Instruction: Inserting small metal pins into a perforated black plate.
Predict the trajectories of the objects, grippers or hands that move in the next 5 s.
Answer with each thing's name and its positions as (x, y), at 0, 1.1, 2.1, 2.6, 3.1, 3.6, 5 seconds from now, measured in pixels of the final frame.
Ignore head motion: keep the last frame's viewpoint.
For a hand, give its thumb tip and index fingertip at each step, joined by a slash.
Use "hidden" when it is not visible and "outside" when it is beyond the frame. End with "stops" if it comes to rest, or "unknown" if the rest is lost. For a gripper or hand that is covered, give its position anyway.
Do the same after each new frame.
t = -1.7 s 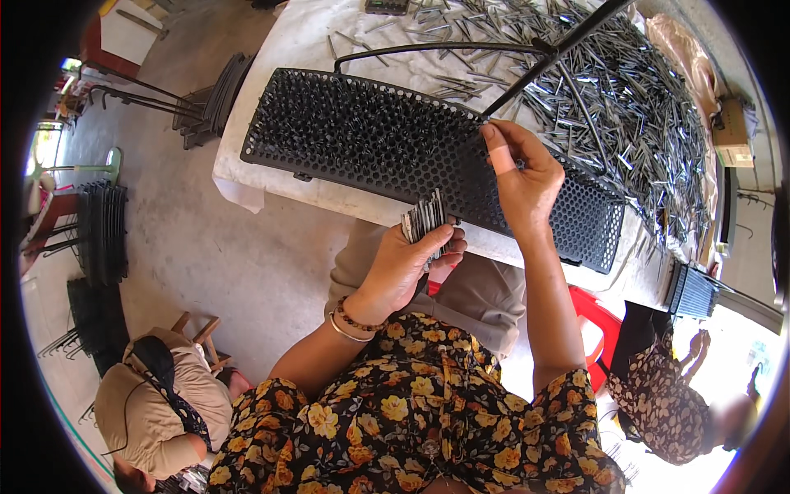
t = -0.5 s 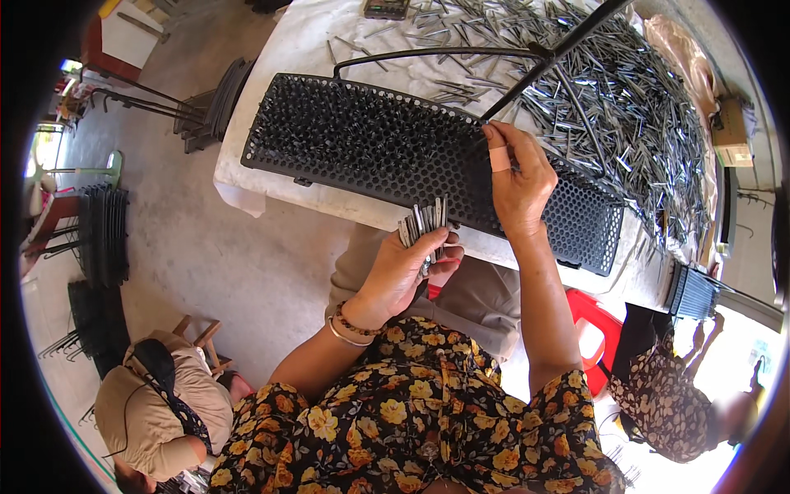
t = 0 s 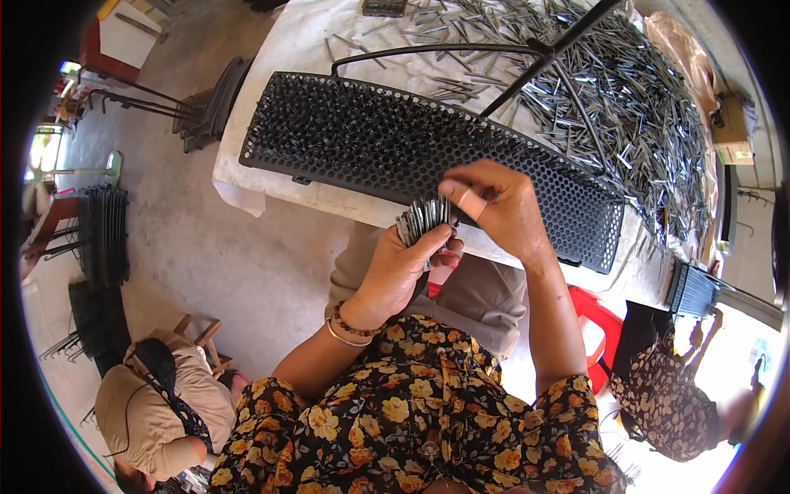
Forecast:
right hand: (458, 181)/(458, 169) (472, 159)/(480, 149) (502, 145)/(506, 134) (509, 146)/(513, 135) (504, 145)/(509, 129) (504, 147)/(507, 133) (468, 194)/(468, 187)

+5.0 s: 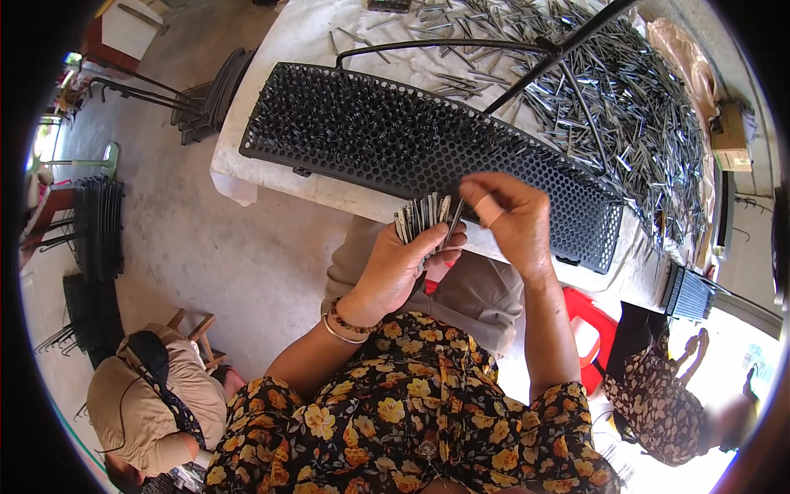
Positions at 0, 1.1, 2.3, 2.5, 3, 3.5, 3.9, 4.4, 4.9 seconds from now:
right hand: (469, 190)/(469, 182) (461, 180)/(455, 179) (459, 189)/(459, 182) (489, 136)/(496, 121) (464, 172)/(469, 160) (498, 137)/(503, 129) (477, 144)/(485, 137) (470, 189)/(469, 183) (496, 142)/(503, 131)

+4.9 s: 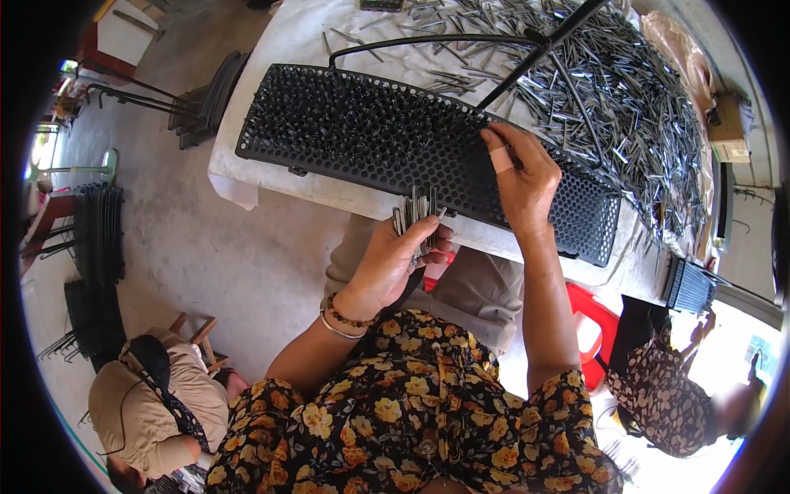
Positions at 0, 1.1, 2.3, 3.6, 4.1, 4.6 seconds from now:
bundle of metal pins: (416, 215) (415, 215) (412, 211) (452, 229) (464, 227) (467, 227)
left hand: (433, 218)/(441, 221) (433, 220)/(443, 216) (431, 216)/(443, 214) (469, 240)/(478, 241) (484, 240)/(491, 239) (485, 237)/(493, 240)
right hand: (490, 136)/(497, 126) (467, 120)/(473, 115) (479, 127)/(482, 113) (527, 155)/(524, 149) (515, 135)/(522, 121) (506, 140)/(512, 129)

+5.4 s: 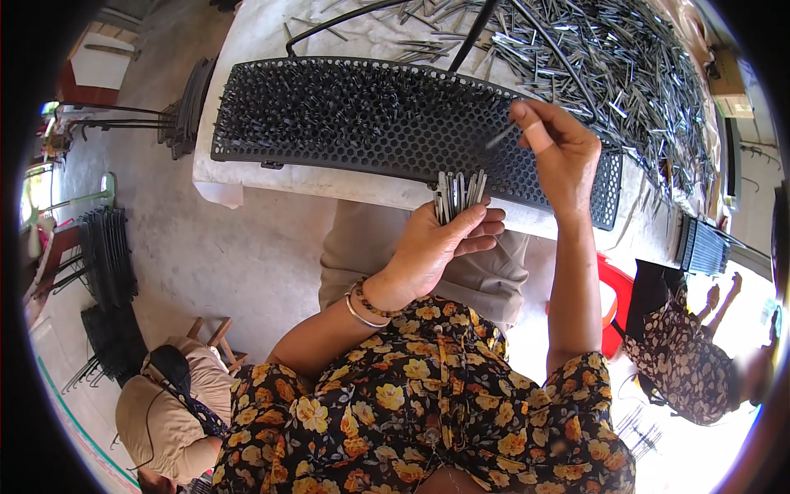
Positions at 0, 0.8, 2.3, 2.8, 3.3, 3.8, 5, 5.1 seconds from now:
right hand: (520, 110)/(517, 106) (481, 100)/(489, 88) (499, 112)/(506, 99) (507, 97)/(507, 88) (493, 117)/(498, 102) (483, 114)/(480, 100) (505, 187)/(503, 177) (500, 189)/(499, 177)

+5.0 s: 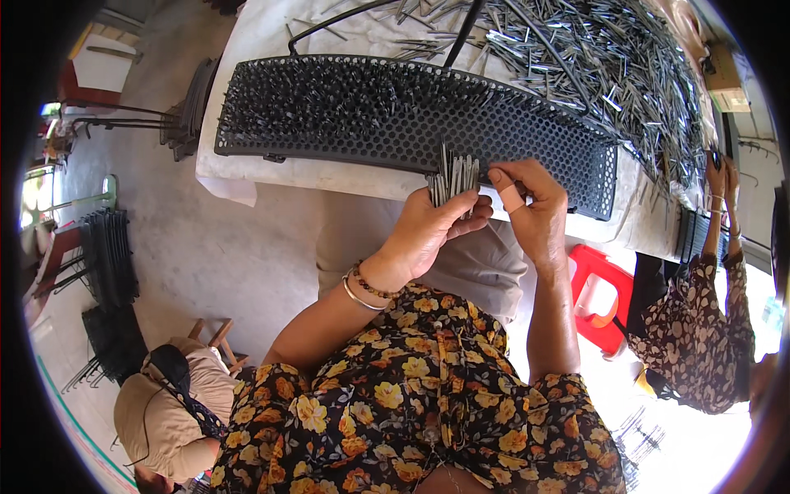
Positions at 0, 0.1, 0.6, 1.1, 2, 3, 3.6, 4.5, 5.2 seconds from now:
bundle of metal pins: (453, 180) (454, 177) (452, 188) (466, 190) (464, 190) (465, 196) (464, 195) (458, 180) (459, 188)
left hand: (470, 190)/(482, 191) (468, 184)/(479, 188) (458, 178)/(477, 190) (466, 188)/(488, 202) (468, 195)/(483, 206) (473, 198)/(487, 210) (470, 198)/(486, 207) (472, 188)/(485, 190) (472, 196)/(485, 199)
right hand: (500, 176)/(498, 167) (495, 179)/(494, 167) (479, 187)/(482, 166) (541, 115)/(547, 105) (520, 92)/(527, 83) (523, 93)/(523, 88) (514, 102)/(516, 94) (496, 157)/(492, 154) (488, 106)/(491, 93)

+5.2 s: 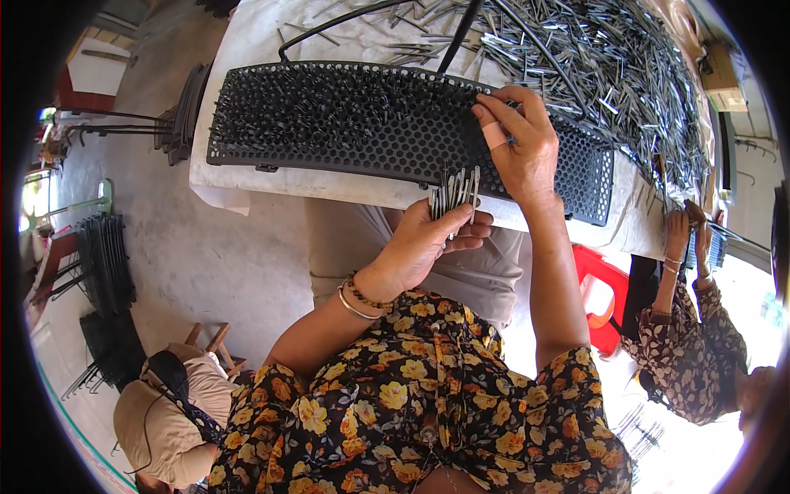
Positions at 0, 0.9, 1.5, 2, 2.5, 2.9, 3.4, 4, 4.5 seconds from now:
left hand: (467, 205)/(480, 207) (471, 205)/(483, 208) (467, 196)/(480, 201) (462, 198)/(477, 204) (464, 201)/(474, 208) (469, 210)/(480, 211) (461, 202)/(475, 201) (465, 201)/(479, 204) (445, 185)/(469, 192)
right hand: (483, 114)/(486, 100) (499, 109)/(504, 97) (513, 138)/(509, 132) (503, 109)/(508, 101) (461, 154)/(463, 146) (474, 97)/(481, 86) (473, 144)/(474, 133) (483, 103)/(486, 95) (480, 140)/(475, 132)

